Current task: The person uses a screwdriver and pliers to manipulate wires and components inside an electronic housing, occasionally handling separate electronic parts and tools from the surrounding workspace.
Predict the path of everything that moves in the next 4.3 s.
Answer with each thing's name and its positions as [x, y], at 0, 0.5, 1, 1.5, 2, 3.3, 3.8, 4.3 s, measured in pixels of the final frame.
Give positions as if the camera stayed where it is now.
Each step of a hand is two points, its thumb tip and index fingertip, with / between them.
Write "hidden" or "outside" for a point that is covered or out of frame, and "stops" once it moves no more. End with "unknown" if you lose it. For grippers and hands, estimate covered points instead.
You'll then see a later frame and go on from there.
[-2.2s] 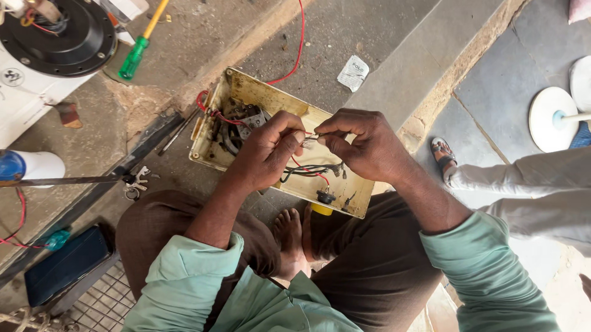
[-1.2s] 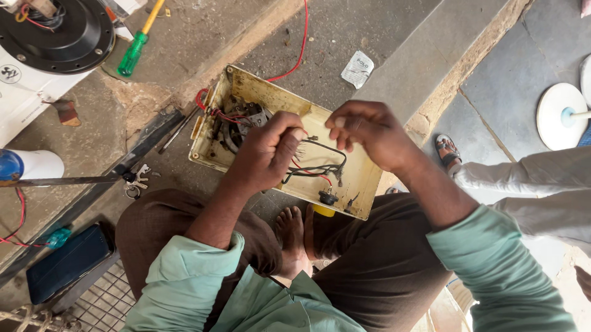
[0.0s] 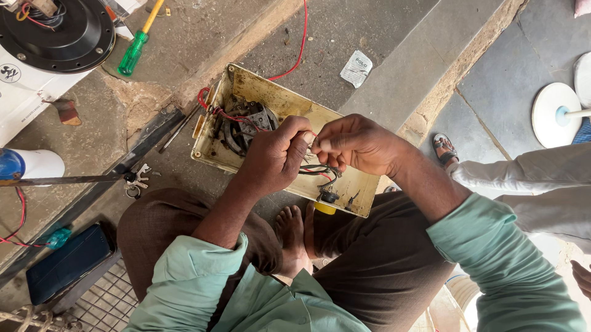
left hand: [309, 136]/[308, 130] [308, 135]/[308, 129] [298, 126]/[299, 125] [303, 132]/[305, 129] [311, 139]/[310, 134] [306, 133]/[305, 129] [242, 100]/[236, 89] [62, 54]/[64, 58]
right hand: [327, 146]/[318, 149] [327, 141]/[322, 138] [320, 153]/[316, 148] [318, 141]/[315, 138] [327, 125]/[330, 126] [319, 141]/[312, 138] [323, 153]/[323, 154] [355, 143]/[355, 143]

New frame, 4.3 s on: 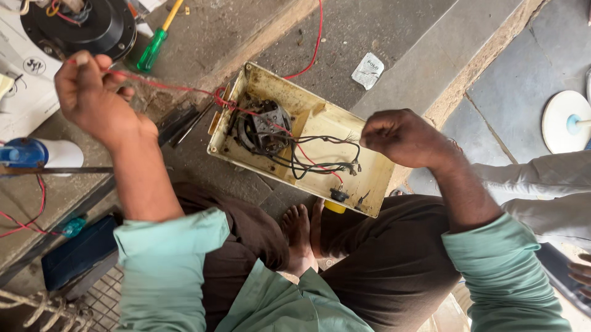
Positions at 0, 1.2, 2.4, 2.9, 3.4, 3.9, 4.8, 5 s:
cream plastic housing with motor: [300, 141] [302, 134] [309, 133] [308, 132] [313, 153] [309, 148] [300, 168] [300, 168]
green-handled screwdriver with yellow shaft: [168, 22] [168, 22] [168, 22] [168, 22] [168, 22] [168, 22] [175, 10] [169, 6]
long red wire: [211, 94] [221, 94] [223, 107] [264, 117] [293, 109] [289, 74] [276, 94] [276, 94]
left hand: [86, 53]/[87, 56] [299, 121]/[271, 121] [292, 121]/[291, 102] [255, 121]/[220, 79] [267, 116]/[252, 71] [252, 87]/[248, 71] [177, 57]/[161, 37] [165, 39]/[149, 27]
right hand: [364, 143]/[364, 143] [315, 196]/[300, 176] [309, 146]/[302, 84] [302, 105]/[297, 104] [413, 100]/[404, 95] [371, 116]/[363, 109] [358, 130]/[351, 106] [362, 125]/[356, 102]

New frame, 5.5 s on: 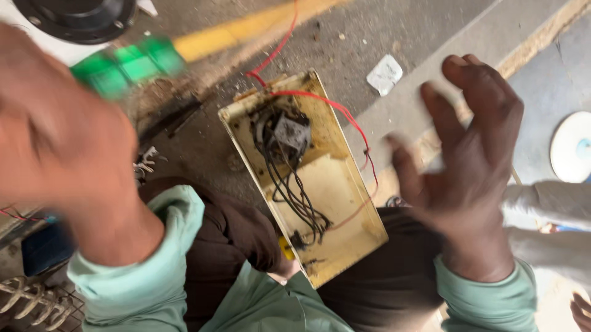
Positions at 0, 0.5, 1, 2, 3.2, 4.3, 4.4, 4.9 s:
green-handled screwdriver with yellow shaft: [194, 46] [452, 298] [350, 191] [337, 194] hidden [331, 184] [328, 182] [341, 169]
left hand: [61, 66]/[94, 89] [351, 157]/[371, 141] [343, 181]/[336, 170] [325, 164]/[334, 160] [338, 141]/[358, 90] [354, 169]/[350, 155] [358, 174]/[342, 147] [347, 164]/[352, 144]
right hand: [392, 135]/[432, 95] [392, 280]/[434, 246] [412, 195]/[447, 171] [442, 205]/[417, 173] [421, 153]/[400, 156] [425, 171]/[398, 146] [415, 169]/[393, 142] [407, 169]/[391, 139]

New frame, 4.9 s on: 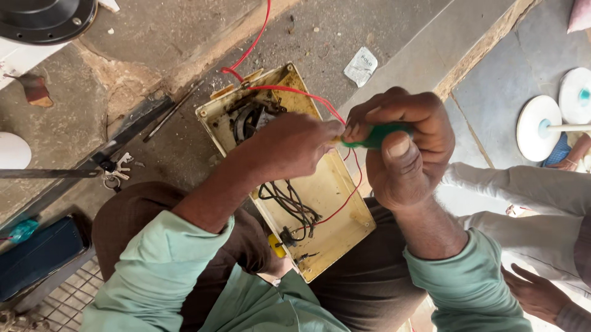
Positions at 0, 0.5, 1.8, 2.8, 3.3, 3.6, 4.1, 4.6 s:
green-handled screwdriver with yellow shaft: [351, 137] [344, 135] [357, 117] [325, 156] [285, 133] [289, 120] [329, 103] [339, 65]
left hand: [335, 155]/[339, 135] [342, 155]/[330, 137] [269, 152]/[268, 139] [272, 156]/[257, 146] [263, 145]/[271, 132] [266, 139]/[268, 127] [272, 140]/[271, 128] [245, 111]/[240, 94]
right hand: [399, 148]/[381, 123] [346, 146]/[376, 95] [336, 139]/[428, 96] [389, 203]/[366, 211] [329, 197]/[319, 199] [298, 127]/[279, 145] [357, 117]/[315, 124] [389, 192]/[360, 105]

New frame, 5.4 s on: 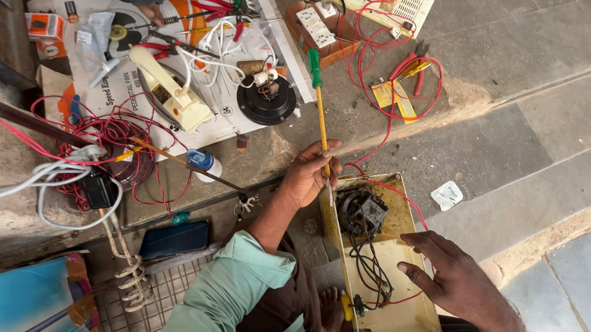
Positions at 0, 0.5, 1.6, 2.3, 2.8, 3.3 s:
green-handled screwdriver with yellow shaft: [320, 113] [327, 127] [288, 93] [298, 89] [338, 108] [338, 108]
left hand: [325, 155]/[337, 146] [336, 164]/[344, 150] [304, 134]/[313, 137] [320, 111]/[313, 104] [265, 30]/[262, 26] [231, 47]/[227, 44]
right hand: [404, 269]/[406, 241] [403, 271]/[401, 240] [409, 273]/[408, 244] [411, 269]/[412, 234] [440, 291]/[444, 261] [471, 331]/[467, 303]

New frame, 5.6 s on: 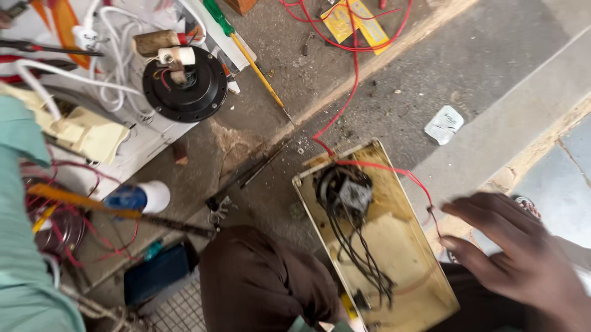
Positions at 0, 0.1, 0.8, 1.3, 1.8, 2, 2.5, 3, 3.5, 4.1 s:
red-handled pliers: hidden [215, 30] [325, 132] [336, 147] [359, 124] [440, 98] [503, 180] [516, 175] [513, 174] [510, 176]
metal rod with yellow sleeve: hidden hidden [183, 220] [176, 197] [198, 181] [240, 183] [276, 188] [269, 198] [279, 209] [286, 208]
right hand: [448, 243]/[454, 211] [425, 248]/[430, 213] [348, 127]/[336, 102] [342, 155]/[331, 131] [358, 112]/[363, 107] [471, 76]/[479, 69] [497, 163]/[493, 160] [513, 157]/[508, 150] [506, 159]/[499, 145] [502, 161]/[495, 146]

